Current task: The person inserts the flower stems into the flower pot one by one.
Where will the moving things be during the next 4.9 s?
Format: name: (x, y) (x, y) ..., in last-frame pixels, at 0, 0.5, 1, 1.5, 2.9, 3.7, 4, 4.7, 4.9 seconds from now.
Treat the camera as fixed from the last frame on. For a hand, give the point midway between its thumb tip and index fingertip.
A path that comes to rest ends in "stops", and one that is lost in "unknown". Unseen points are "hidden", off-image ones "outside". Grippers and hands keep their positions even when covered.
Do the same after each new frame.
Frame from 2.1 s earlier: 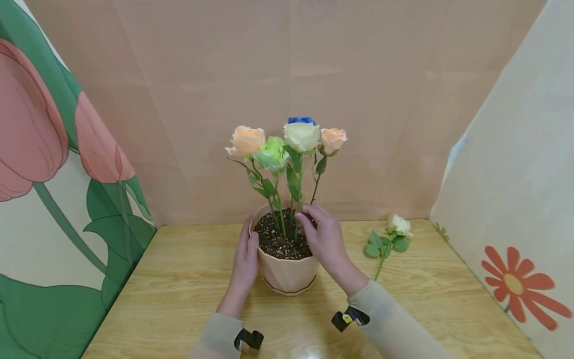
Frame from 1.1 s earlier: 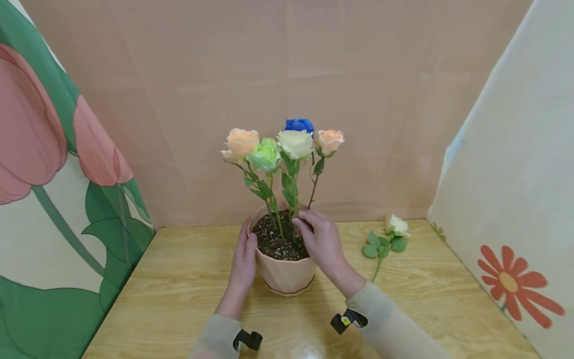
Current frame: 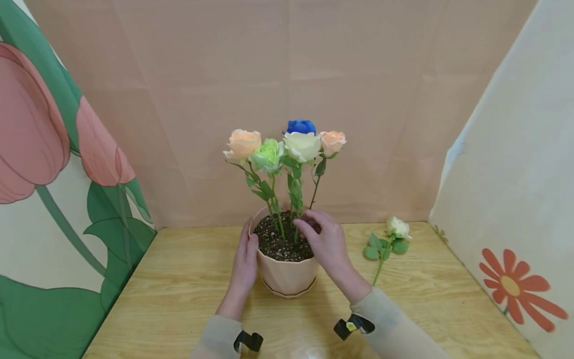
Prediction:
right hand: (306, 222) (321, 220) (349, 223) (375, 229) (397, 248) (397, 256) (396, 258) stops

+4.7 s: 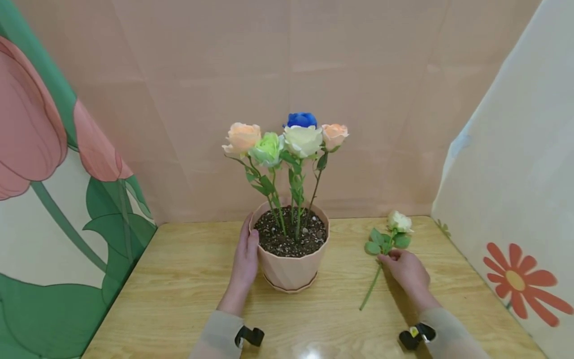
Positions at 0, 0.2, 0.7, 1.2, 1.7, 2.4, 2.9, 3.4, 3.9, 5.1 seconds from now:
large cream rose with drooping petal: (385, 247) (385, 247) (387, 247) (388, 247) (390, 253) (391, 231) (385, 220) (380, 199) (373, 179) (356, 141)
right hand: (395, 255) (395, 255) (396, 257) (401, 257) (404, 259) (399, 246) (391, 235) (384, 223) (377, 207) (353, 171)

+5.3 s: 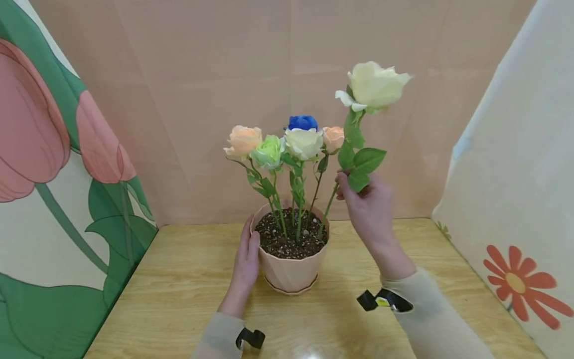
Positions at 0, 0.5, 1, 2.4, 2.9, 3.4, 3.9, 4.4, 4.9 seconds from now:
large cream rose with drooping petal: (352, 149) (342, 160) (335, 168) (326, 168) (319, 177) (314, 179) (313, 179) (313, 178) (318, 178)
right hand: (349, 175) (341, 186) (336, 194) (328, 197) (322, 203) stops

